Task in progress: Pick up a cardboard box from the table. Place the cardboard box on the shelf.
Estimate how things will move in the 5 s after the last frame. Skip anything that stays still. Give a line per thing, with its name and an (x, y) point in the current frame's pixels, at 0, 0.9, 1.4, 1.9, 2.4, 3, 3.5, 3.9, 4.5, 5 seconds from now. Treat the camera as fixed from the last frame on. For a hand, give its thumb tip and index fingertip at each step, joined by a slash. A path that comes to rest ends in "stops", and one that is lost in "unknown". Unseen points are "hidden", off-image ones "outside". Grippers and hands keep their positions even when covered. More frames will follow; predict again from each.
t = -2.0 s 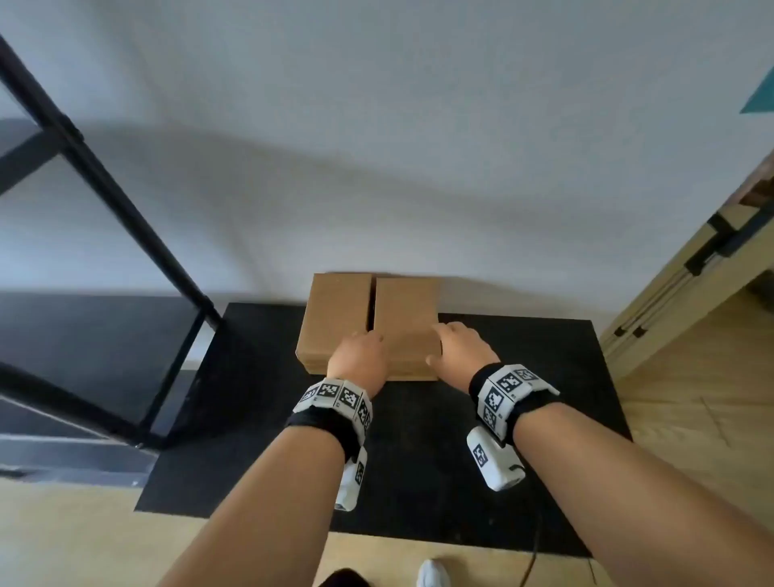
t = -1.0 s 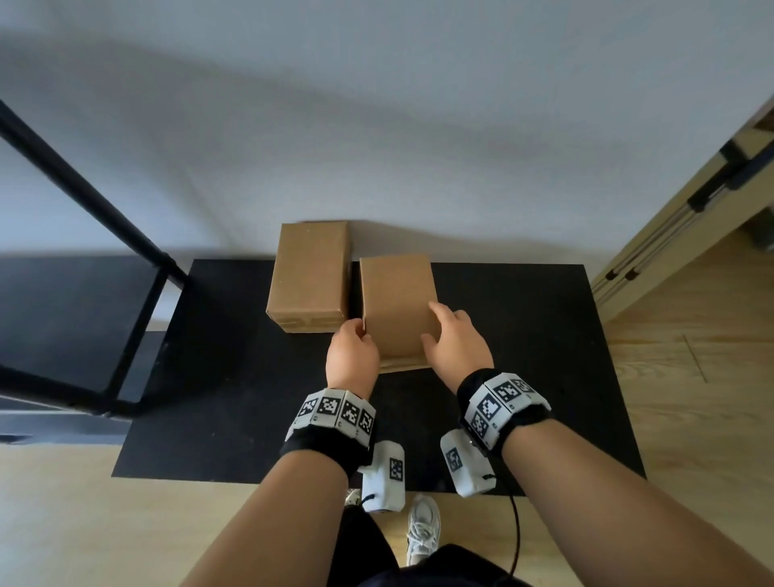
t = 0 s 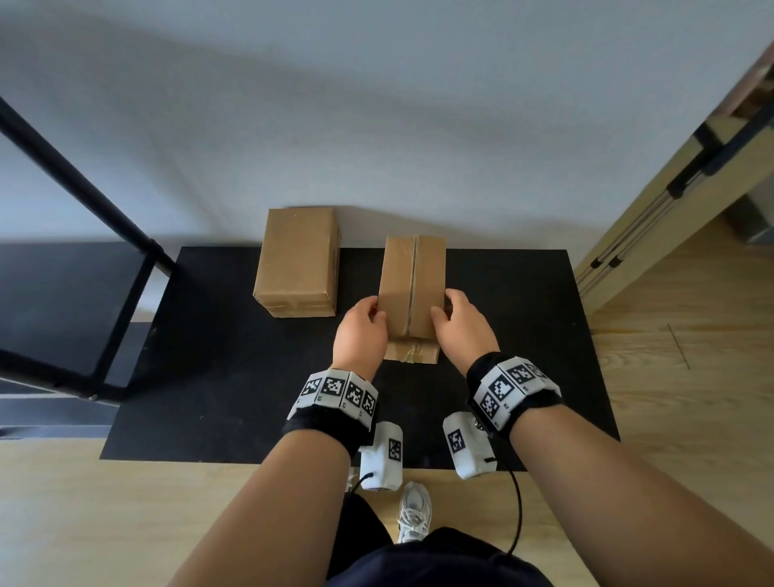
brown cardboard box with shipping label: (412, 295) (408, 310) (404, 321) (417, 347) (402, 324) (401, 325) (411, 250) (432, 138) (448, 67) (445, 83)
left hand: (377, 308)/(375, 293) (375, 327)/(362, 305) (370, 331)/(361, 301) (388, 327)/(384, 290) (372, 322)/(345, 319) (384, 330)/(367, 326) (371, 259)/(366, 254) (366, 163)/(361, 151) (370, 141)/(358, 97) (362, 125)/(346, 91)
right hand: (433, 304)/(442, 291) (437, 306)/(442, 300) (420, 333)/(436, 298) (442, 327)/(418, 297) (438, 312)/(451, 281) (421, 320)/(427, 332) (447, 250)/(433, 256) (487, 143)/(471, 145) (520, 103)/(504, 55) (522, 103)/(496, 80)

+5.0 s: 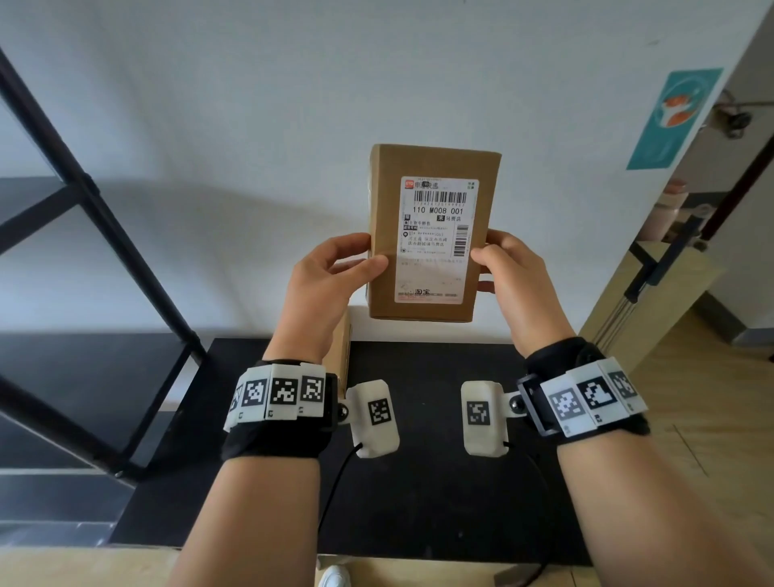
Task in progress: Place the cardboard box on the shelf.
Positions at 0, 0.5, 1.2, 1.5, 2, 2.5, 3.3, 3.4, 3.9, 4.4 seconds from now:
brown cardboard box with shipping label: (431, 234) (416, 241) (416, 246) (424, 246) (431, 244) (340, 293) outside outside outside outside
left hand: (379, 257)/(369, 237) (361, 246)/(360, 247) (367, 250)/(358, 246) (378, 253)/(366, 243) (384, 260)/(369, 241) (297, 307)/(277, 284) outside outside unknown
right hand: (477, 247)/(461, 233) (469, 239)/(449, 250) (469, 249)/(446, 263) (480, 250)/(457, 268) (485, 251)/(467, 262) (385, 290)/(375, 287) outside outside outside outside

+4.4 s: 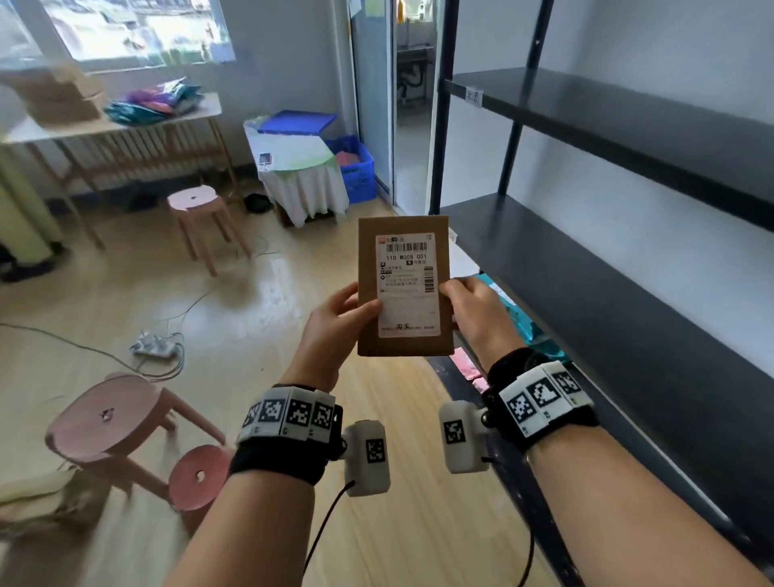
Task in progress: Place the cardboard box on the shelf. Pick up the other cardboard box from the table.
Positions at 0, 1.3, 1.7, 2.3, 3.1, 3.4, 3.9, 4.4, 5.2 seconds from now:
brown cardboard box with shipping label: (405, 286) (452, 54) (499, 27) (515, 48) (512, 49) (512, 49) hidden hidden hidden
left hand: (377, 301)/(367, 279) (426, 45)/(426, 51) (466, 23)/(480, 21) (495, 22)/(507, 31) (506, 51)/(534, 26) (538, 134)/(579, 112) (676, 389)/(770, 391) outside outside
right hand: (446, 275)/(437, 283) (461, 37)/(480, 54) (514, 2)/(528, 29) (526, 15)/(530, 43) (532, 56)/(564, 56) (563, 138)/(597, 143) (757, 485)/outside outside outside

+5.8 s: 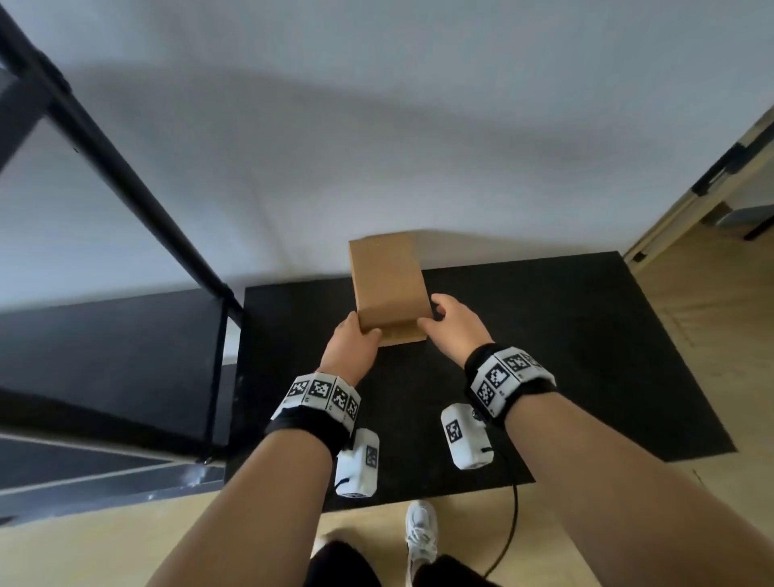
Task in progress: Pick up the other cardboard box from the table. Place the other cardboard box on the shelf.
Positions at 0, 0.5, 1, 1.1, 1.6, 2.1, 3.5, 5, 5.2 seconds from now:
brown cardboard box with shipping label: (391, 288) (387, 291) (387, 299) (389, 298) (373, 316) (403, 322) (411, 175) (346, 251) (319, 306)
left hand: (379, 329)/(372, 325) (357, 318)/(365, 309) (377, 322)/(342, 314) (381, 322)/(351, 314) (345, 327)/(353, 313) (381, 342)/(355, 322) (367, 234)/(350, 197) (294, 305)/(284, 286) (248, 390)/(248, 364)
right hand: (422, 319)/(430, 302) (417, 316)/(430, 303) (424, 313)/(430, 288) (420, 303)/(427, 287) (415, 327)/(413, 318) (434, 318)/(439, 310) (456, 221)/(461, 172) (380, 285)/(377, 244) (333, 353)/(342, 319)

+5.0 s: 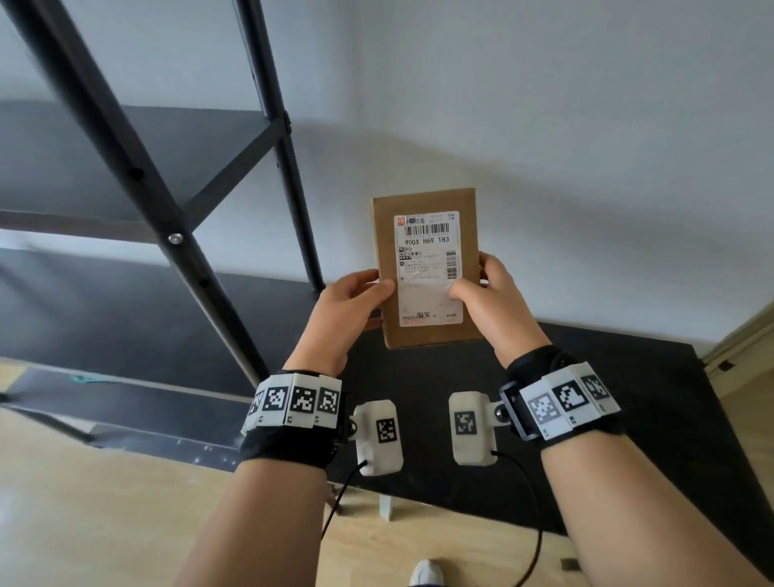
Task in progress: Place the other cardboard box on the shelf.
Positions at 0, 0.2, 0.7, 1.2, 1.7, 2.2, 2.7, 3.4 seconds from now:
brown cardboard box with shipping label: (428, 267) (389, 308) (176, 493) outside outside outside outside outside
left hand: (388, 282)/(382, 273) (346, 325)/(346, 314) (117, 522)/(138, 499) outside outside outside outside outside
right hand: (451, 283)/(456, 256) (408, 316)/(419, 296) (186, 510)/(218, 461) outside outside outside outside outside

